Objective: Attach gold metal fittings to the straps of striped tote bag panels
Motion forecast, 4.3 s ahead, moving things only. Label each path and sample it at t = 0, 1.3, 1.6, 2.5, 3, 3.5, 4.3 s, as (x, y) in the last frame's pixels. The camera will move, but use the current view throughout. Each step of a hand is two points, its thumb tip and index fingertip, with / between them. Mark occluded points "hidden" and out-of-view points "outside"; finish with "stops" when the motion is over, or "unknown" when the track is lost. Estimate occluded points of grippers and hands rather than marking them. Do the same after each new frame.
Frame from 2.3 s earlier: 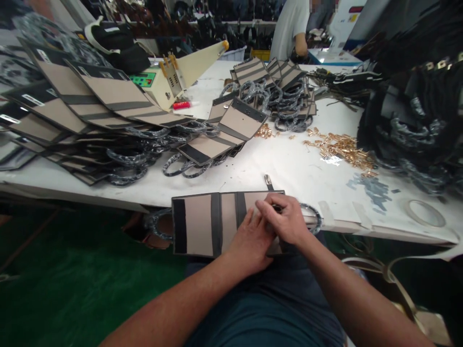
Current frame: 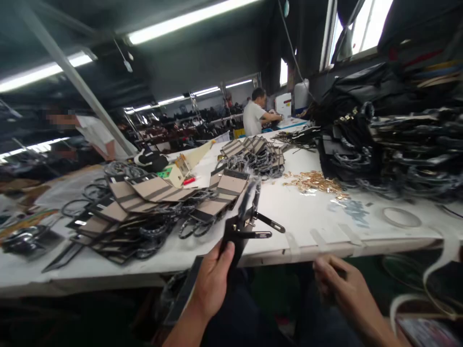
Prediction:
black and beige striped bag panel with handles: (221, 260) (246, 259) (236, 252) (256, 249) (258, 243) (259, 239) (256, 236)
tape-wrapped hand tool: hidden hidden hidden hidden (265, 203) (259, 196) (249, 207)
left hand: (233, 244)/(239, 231) (202, 234)/(212, 224) (193, 233)/(218, 225) (235, 224)/(248, 230) (241, 228)/(242, 211) (251, 226)/(249, 225) (249, 227)/(250, 226)

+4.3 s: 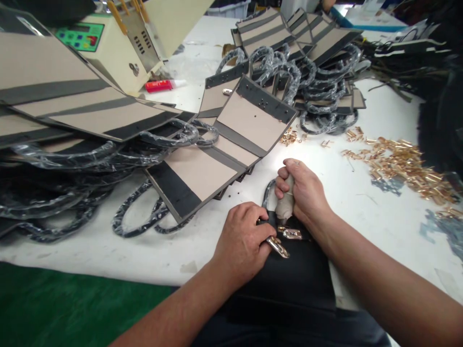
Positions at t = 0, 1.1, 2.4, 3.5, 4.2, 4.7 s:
black and beige striped bag panel with handles: (289, 275) (292, 275) hidden hidden outside outside
tape-wrapped hand tool: (286, 200) (283, 203) hidden hidden (363, 260) (372, 247)

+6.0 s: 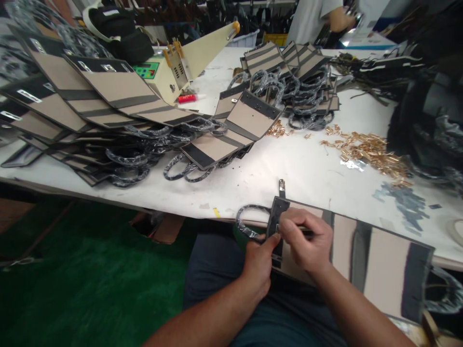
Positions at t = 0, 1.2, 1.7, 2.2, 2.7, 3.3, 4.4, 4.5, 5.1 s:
black and beige striped bag panel with handles: (346, 254) (336, 272) (349, 264) (355, 261) (343, 248) (340, 246) (337, 257) (337, 258) (332, 269)
tape-wrapped hand tool: (304, 231) (299, 232) (301, 219) (339, 235) (332, 230) (326, 227) hidden hidden (296, 204)
small silver backing plate: hidden hidden hidden hidden hidden hidden (378, 192) (377, 192) (282, 208)
left hand: (282, 233)/(282, 235) (280, 238)/(282, 238) (284, 240)/(284, 242) (278, 236)/(281, 208) (264, 222)/(275, 202) (265, 219)/(275, 202) (274, 220)/(279, 204) (274, 221)/(279, 204) (275, 225)/(279, 206)
right hand: (284, 218)/(289, 233) (293, 220)/(300, 238) (293, 215)/(288, 206) (293, 210)/(289, 209) (284, 213)/(283, 210) (281, 217)/(281, 208) (375, 196)/(376, 200) (373, 198)/(375, 202) (287, 210)/(282, 211)

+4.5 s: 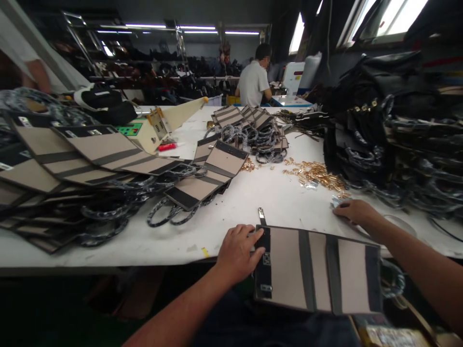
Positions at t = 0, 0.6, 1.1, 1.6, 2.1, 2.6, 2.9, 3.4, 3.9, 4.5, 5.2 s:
black and beige striped bag panel with handles: (320, 271) (319, 283) (320, 287) (321, 284) (324, 287) (327, 282) (327, 280) (322, 274) (317, 263) (313, 266) (314, 268)
tape-wrapped hand tool: hidden (277, 228) (276, 230) (274, 227) hidden hidden hidden (299, 222) (284, 220) (270, 221) (271, 218)
small silver backing plate: (335, 205) (267, 234) stops
left hand: (263, 249)/(264, 231) (265, 253)/(265, 233) (265, 252)/(265, 233) (265, 252)/(265, 233) (264, 242)/(264, 227) (266, 239)/(265, 237) (271, 234)/(264, 235) (267, 232)/(264, 234) stops
right hand: (334, 210)/(337, 214) (271, 235)/(268, 237) (271, 236)/(269, 237) (271, 235)/(269, 236) (274, 235)/(271, 236) (274, 237)/(272, 238) (274, 237)/(270, 237) (309, 196)/(309, 213) (295, 201)/(295, 216) (280, 204)/(284, 222) (261, 209)/(269, 228)

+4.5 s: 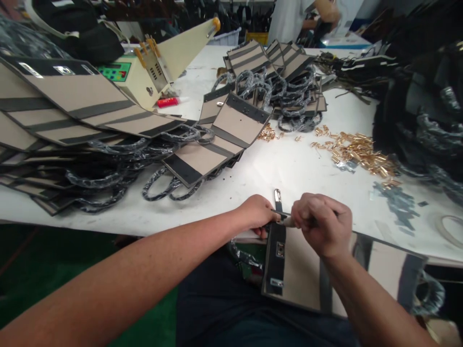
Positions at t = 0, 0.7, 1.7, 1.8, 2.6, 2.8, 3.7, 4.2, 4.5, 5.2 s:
black and beige striped bag panel with handles: (339, 275) (339, 278) (335, 273) (337, 273) (350, 305) outside outside outside outside outside
tape-wrapped hand tool: (297, 221) (300, 218) (289, 215) (287, 217) (372, 295) outside outside outside outside outside
left hand: (280, 220)/(277, 224) (281, 221)/(277, 229) (277, 213)/(273, 224) (278, 213)/(274, 225) (303, 278)/(303, 276) outside outside outside outside outside
right hand: (319, 201)/(318, 226) (285, 202)/(292, 230) (295, 197)/(300, 225) (296, 198)/(301, 224) (347, 287)/(335, 266) outside outside outside outside outside

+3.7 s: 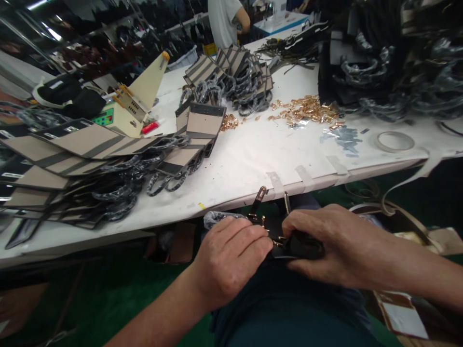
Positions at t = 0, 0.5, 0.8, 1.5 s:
black and beige striped bag panel with handles: (279, 236) (276, 230) (275, 224) (279, 236)
tape-wrapped hand tool: (305, 246) (303, 242) (302, 244) (307, 255)
left hand: (264, 246)/(272, 246) (262, 239)/(272, 240) (257, 235)/(270, 237) (269, 246)/(276, 244)
right hand: (296, 259)/(289, 244) (294, 251)/(291, 241) (292, 250)/(290, 244) (294, 262)/(292, 251)

